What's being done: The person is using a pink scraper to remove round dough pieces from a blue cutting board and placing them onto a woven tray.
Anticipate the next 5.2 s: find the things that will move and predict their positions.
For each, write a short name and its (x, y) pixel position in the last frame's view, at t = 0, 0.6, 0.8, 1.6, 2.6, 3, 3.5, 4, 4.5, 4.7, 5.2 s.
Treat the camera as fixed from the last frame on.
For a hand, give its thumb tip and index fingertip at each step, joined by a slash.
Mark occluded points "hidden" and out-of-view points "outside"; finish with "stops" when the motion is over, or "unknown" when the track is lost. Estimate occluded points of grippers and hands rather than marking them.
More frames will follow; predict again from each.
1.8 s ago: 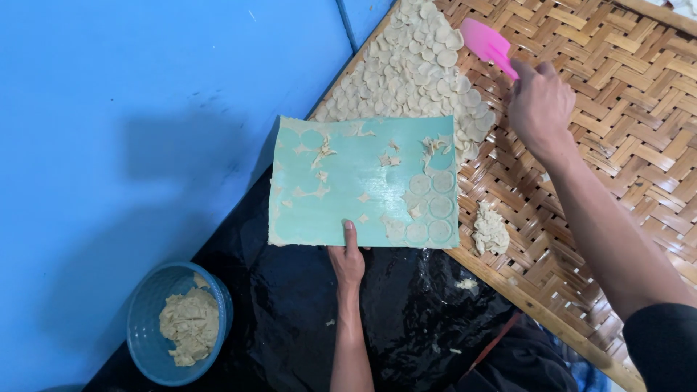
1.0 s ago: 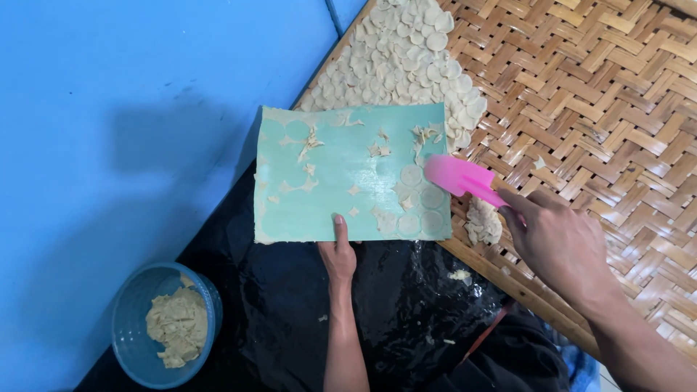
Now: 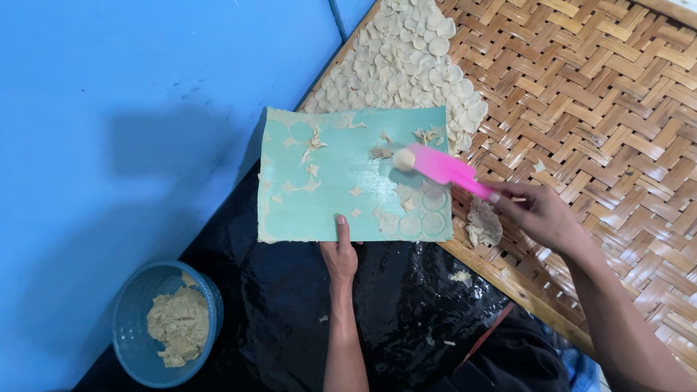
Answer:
pink plastic scraper: (451, 171) (488, 57) (487, 55) (479, 157) (471, 155) (460, 162) (464, 146) (468, 147) (463, 142) (488, 136) (477, 166)
round dough piece: (404, 160) (451, 38) (448, 38) hidden hidden hidden hidden hidden hidden hidden hidden
left hand: (341, 217)/(353, 221) (342, 215)/(353, 217) (343, 215)/(354, 219) (341, 216)/(352, 219) (342, 216)/(353, 218) (342, 218)/(349, 215) (344, 219)/(345, 209) (342, 219)/(348, 215) (342, 217)/(348, 213) stops
right hand: (495, 203)/(485, 185) (507, 92)/(510, 78) (505, 88)/(507, 73) (514, 193)/(510, 174) (517, 185)/(504, 168) (519, 184)/(497, 169) (520, 172)/(505, 159) (529, 169)/(513, 157) (522, 161)/(503, 152) (533, 170)/(525, 151) (523, 197)/(509, 177)

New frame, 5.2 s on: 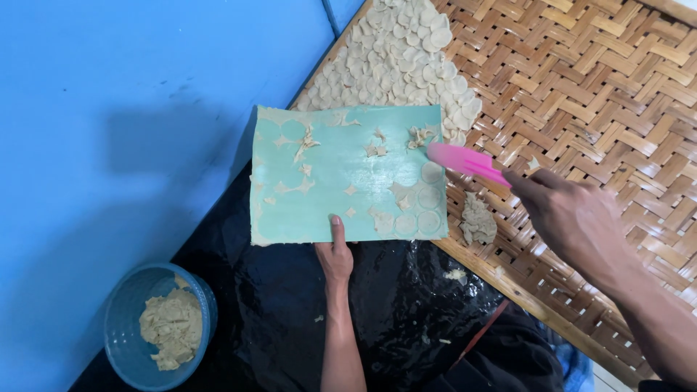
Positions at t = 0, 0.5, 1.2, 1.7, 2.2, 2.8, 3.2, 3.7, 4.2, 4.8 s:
pink plastic scraper: (472, 163) (479, 163) (469, 169) (485, 61) (484, 52) (487, 195) (480, 195) (480, 189) (464, 177) (466, 170)
round dough piece: (431, 173) (431, 173) (423, 166) (441, 43) (442, 46) hidden hidden hidden hidden hidden
right hand: (518, 195)/(503, 175) (530, 192)/(520, 173) (522, 191)/(512, 180) (510, 96)/(511, 84) (522, 97)/(511, 70) (529, 237)/(524, 214) (525, 233)/(514, 211) (529, 227)/(516, 203) (519, 208)/(501, 186) (522, 200)/(505, 183)

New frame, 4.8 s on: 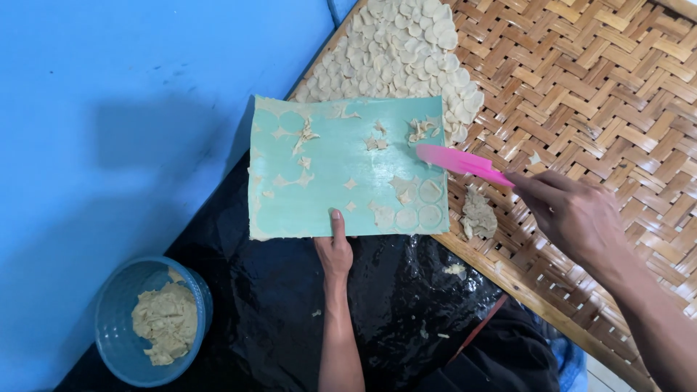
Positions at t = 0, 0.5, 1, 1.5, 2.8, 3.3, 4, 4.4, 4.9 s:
blue-green flexible cutting board: (348, 167) (349, 167) (349, 167) (348, 167) (352, 165) (347, 165) (310, 163) (306, 180) (309, 187)
pink plastic scraper: (466, 164) (474, 185) (473, 187) (474, 185) (491, 53) (499, 85) (485, 158) (466, 171) (459, 170)
round dough piece: (430, 191) (431, 191) (428, 189) (430, 191) (455, 42) hidden hidden hidden hidden
left hand: (336, 211)/(343, 208) (337, 212)/(341, 204) (336, 212)/(338, 203) (335, 211)/(334, 200) (339, 209)/(345, 207) (335, 208)/(347, 214) (341, 213)/(367, 210) (350, 216)/(371, 215) (348, 219)/(366, 216)
right hand: (522, 195)/(505, 177) (526, 220)/(517, 200) (525, 212)/(520, 199) (526, 215)/(520, 194) (518, 96)/(519, 78) (531, 132)/(529, 108) (528, 206)/(523, 180) (505, 220)/(500, 192) (500, 218)/(493, 189)

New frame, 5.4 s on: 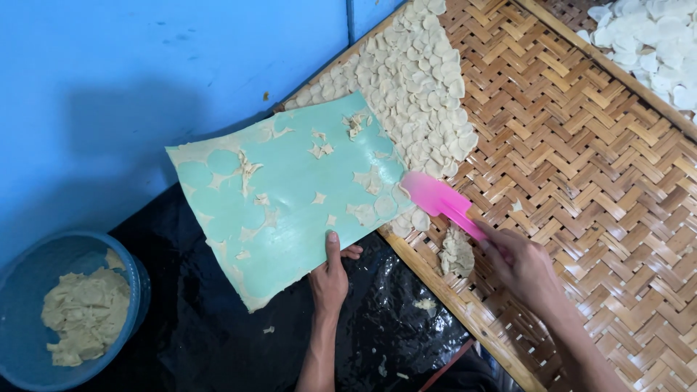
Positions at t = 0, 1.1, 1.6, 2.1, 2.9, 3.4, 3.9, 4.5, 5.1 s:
blue-green flexible cutting board: (294, 196) (308, 192) (307, 193) (302, 193) (302, 195) (304, 194) (305, 196) (302, 195) (300, 193)
pink plastic scraper: (444, 201) (503, 125) (509, 119) (446, 204) (432, 214) (502, 148) (514, 134) (430, 216) (413, 220)
round dough piece: (403, 193) (475, 98) (471, 100) hidden hidden hidden hidden hidden hidden
round dough piece: (384, 207) (384, 207) (384, 207) (384, 207) (389, 205) (469, 121) (474, 114) hidden hidden
right hand: (484, 246)/(479, 223) (524, 172)/(519, 161) (526, 163)/(531, 143) (485, 247)/(484, 225) (476, 250)/(470, 234) (526, 198)/(522, 184) (532, 179)/(536, 161) (475, 262)/(467, 238) (460, 253)/(453, 237)

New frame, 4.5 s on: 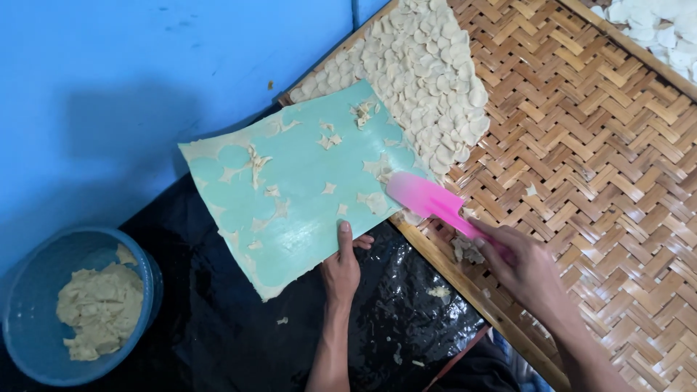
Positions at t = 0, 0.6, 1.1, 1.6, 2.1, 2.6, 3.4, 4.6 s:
blue-green flexible cutting board: (304, 184) (302, 182) (305, 184) (305, 187) (307, 185) (254, 261) stops
pink plastic scraper: (433, 201) (417, 206) (433, 196) (511, 129) (529, 125) (439, 164) (377, 234) (234, 347)
ragged flat dough piece: (374, 203) (371, 201) (393, 182) (480, 106) hidden hidden hidden hidden
left hand: (344, 224)/(361, 225) (343, 224)/(362, 230) (344, 224)/(363, 227) (345, 225)/(359, 225) (340, 226)/(358, 225) (226, 323)/(226, 301) (257, 391)/(235, 391) outside
right hand: (480, 246)/(472, 222) (465, 238)/(457, 222) (489, 235)/(476, 224) (535, 174)/(535, 161) (551, 183)/(554, 158) (477, 209)/(476, 191) (428, 265)/(412, 241) outside/(316, 377)

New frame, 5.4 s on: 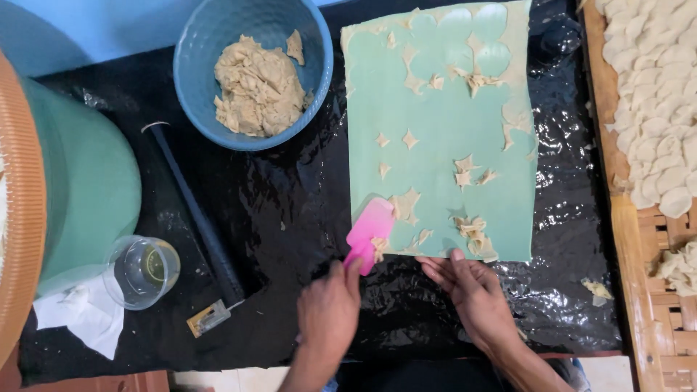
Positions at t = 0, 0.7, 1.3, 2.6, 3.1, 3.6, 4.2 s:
blue-green flexible cutting board: (440, 136) (435, 132) (420, 140) (428, 170) (438, 185) stops
pink plastic scraper: (368, 237) (356, 198) (481, 253) (383, 186) (348, 149) (403, 145) (421, 86)
clump of dough scraps: (474, 234) (474, 234) (517, 231) (463, 209) stops
left hand: (356, 262)/(343, 279) (348, 229)/(337, 244) (464, 275)/(454, 292) (388, 226)/(383, 224) (344, 170)/(356, 188) (370, 182)/(364, 168) (401, 111)/(392, 125)
right hand: (460, 252)/(434, 265) (499, 271)/(487, 255) (551, 256)/(512, 240) (514, 262)/(523, 229) (519, 280)/(532, 245) (519, 278)/(532, 244) (518, 270)/(534, 240)

